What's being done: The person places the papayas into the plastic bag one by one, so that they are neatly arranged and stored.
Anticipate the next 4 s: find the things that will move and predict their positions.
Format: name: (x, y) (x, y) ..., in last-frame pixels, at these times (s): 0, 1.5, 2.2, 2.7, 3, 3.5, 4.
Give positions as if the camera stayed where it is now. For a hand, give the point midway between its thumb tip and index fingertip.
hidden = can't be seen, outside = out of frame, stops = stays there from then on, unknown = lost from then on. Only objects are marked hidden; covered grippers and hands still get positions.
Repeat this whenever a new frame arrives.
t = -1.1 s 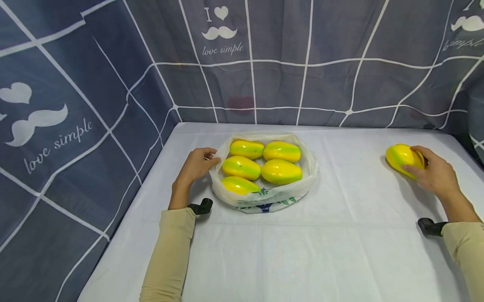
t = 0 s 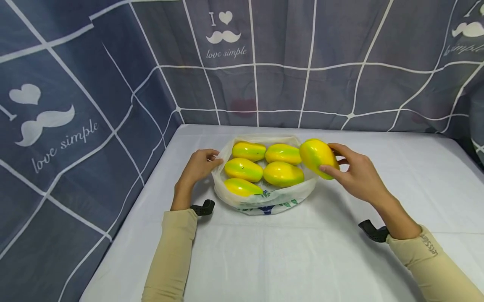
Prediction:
yellow-green papaya: (318, 158) (279, 189) (283, 192) stops
right hand: (324, 158) (280, 190) (283, 194) (284, 193) (286, 191) (292, 189) unknown

